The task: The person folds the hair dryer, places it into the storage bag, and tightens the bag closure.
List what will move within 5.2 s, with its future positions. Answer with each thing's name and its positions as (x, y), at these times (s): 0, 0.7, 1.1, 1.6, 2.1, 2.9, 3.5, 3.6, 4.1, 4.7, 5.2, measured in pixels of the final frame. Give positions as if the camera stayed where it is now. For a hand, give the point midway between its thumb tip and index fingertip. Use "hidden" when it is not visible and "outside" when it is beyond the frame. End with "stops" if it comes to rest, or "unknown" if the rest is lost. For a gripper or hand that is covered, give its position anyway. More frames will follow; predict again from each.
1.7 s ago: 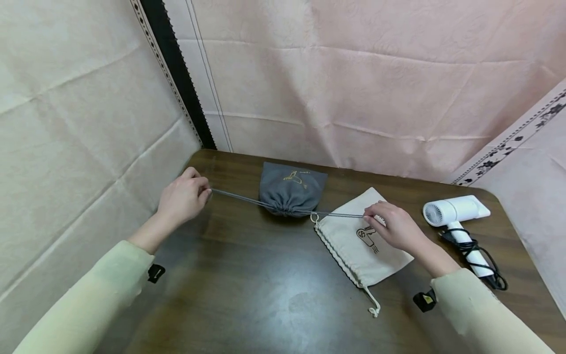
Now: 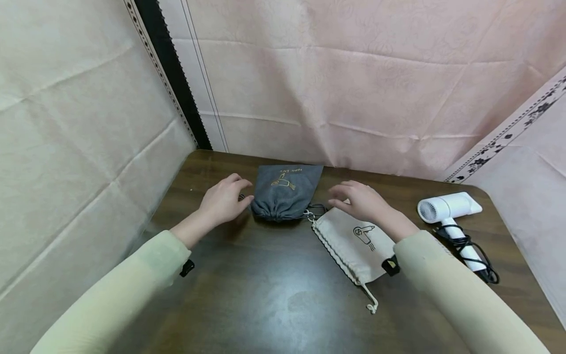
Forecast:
white folding hair dryer with black cord: (448, 221) (448, 221) (448, 221) (448, 221) (449, 220) (448, 221) (447, 220) (443, 219) (410, 221) (349, 247) (329, 260)
left hand: (251, 192) (265, 200) (278, 207) (297, 221) (305, 237) (307, 255) (306, 254) (306, 253) (300, 252) (284, 252) (282, 251)
right hand: (328, 197) (402, 209) (433, 218) (445, 223) (442, 227) (447, 228) (449, 229) (447, 229) (414, 231) (357, 257) (338, 274)

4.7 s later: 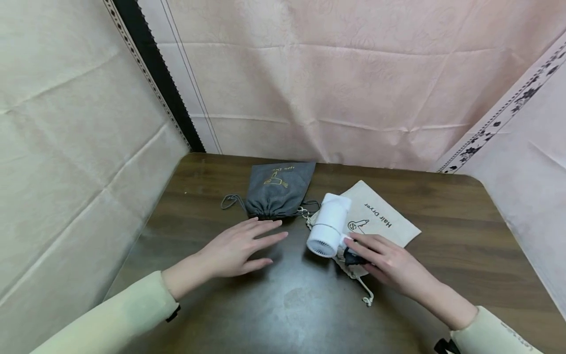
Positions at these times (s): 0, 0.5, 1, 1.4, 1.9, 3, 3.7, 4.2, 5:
white folding hair dryer with black cord: (339, 239) (320, 254) (314, 260) (314, 261) (315, 263) (319, 282) (322, 293) (323, 289) (320, 239)
left hand: (278, 249) (276, 248) (279, 252) (283, 254) (294, 259) (305, 290) (311, 302) (311, 299) (312, 254)
right hand: (350, 251) (332, 269) (325, 277) (325, 280) (344, 277) (353, 249) (357, 247) (364, 234) (355, 203)

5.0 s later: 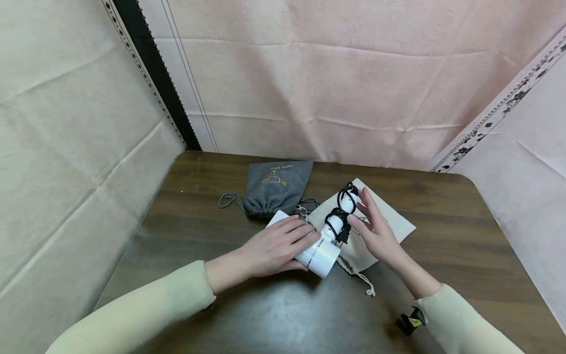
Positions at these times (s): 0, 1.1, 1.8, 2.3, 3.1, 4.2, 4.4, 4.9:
white folding hair dryer with black cord: (320, 237) (325, 230) (323, 225) (323, 224) (324, 225) (329, 226) stops
left hand: (312, 252) (319, 243) (317, 241) (318, 240) (321, 240) (330, 245) (329, 245) (330, 249)
right hand: (354, 202) (340, 188) (332, 185) (327, 184) (324, 182) (320, 183) (322, 183) (315, 189)

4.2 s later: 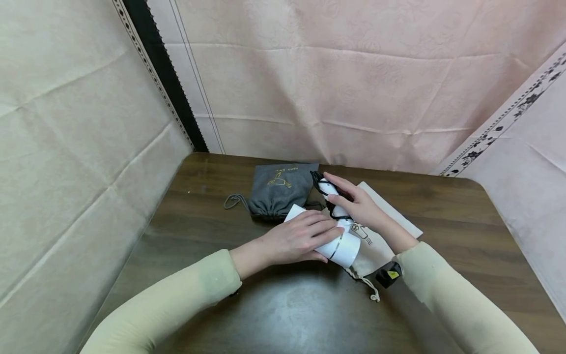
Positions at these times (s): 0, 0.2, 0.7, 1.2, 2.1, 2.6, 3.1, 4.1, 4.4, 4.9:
cream drawstring bag: (366, 231) (366, 231) (366, 231) (366, 231) (366, 231) (366, 231) (366, 231) (375, 225) (382, 224) (383, 224)
white folding hair dryer with black cord: (333, 229) (334, 230) (332, 233) (333, 234) (331, 238) (324, 234) (314, 244) (304, 260) (303, 255) (304, 252)
left hand: (333, 247) (333, 248) (334, 252) (333, 255) (334, 259) (327, 254) (317, 263) (304, 277) (303, 270) (298, 263)
right hand: (325, 186) (326, 186) (319, 192) (316, 196) (310, 206) (318, 197) (344, 215) (349, 238) (356, 236) (350, 237)

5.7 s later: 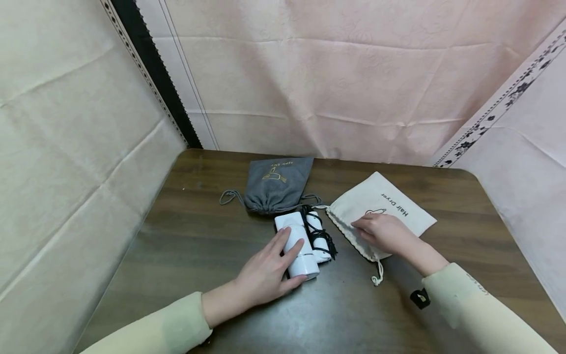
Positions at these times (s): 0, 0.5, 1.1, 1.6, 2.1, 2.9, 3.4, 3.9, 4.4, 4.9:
cream drawstring bag: (378, 216) (380, 214) (381, 212) (382, 213) (381, 212) (376, 210) (367, 203) stops
white folding hair dryer with black cord: (302, 243) (312, 245) (315, 243) (315, 242) (315, 244) (341, 241) (345, 240) (339, 234) (339, 236) (338, 231)
left hand: (302, 258) (301, 256) (312, 254) (304, 250) (302, 247) (325, 242) (331, 240) (327, 233) (329, 234) (329, 227)
right hand: (354, 229) (365, 218) (369, 211) (369, 212) (368, 212) (362, 208) (360, 208) (357, 213) (354, 213) (354, 219)

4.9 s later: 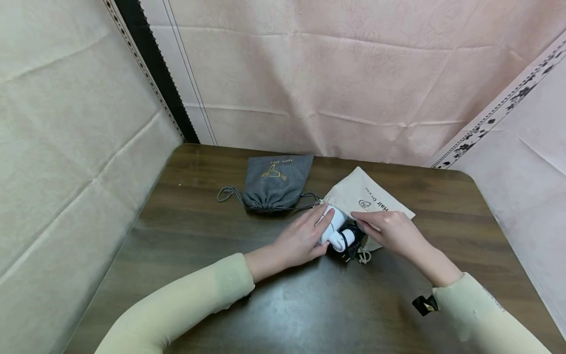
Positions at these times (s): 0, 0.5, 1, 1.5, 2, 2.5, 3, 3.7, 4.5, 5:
cream drawstring bag: (365, 206) (366, 204) (366, 205) (366, 206) (366, 203) (365, 207) (365, 211) (366, 215) (362, 217) (357, 221)
white folding hair dryer with black cord: (339, 231) (337, 226) (339, 223) (340, 221) (339, 220) (337, 221) (336, 225) (327, 222) (329, 220) (329, 217)
left hand: (329, 227) (329, 222) (331, 218) (332, 215) (331, 212) (332, 215) (331, 222) (315, 221) (321, 217) (326, 215)
right hand: (355, 219) (360, 223) (360, 224) (361, 229) (357, 234) (355, 236) (350, 239) (333, 212) (337, 205) (336, 204)

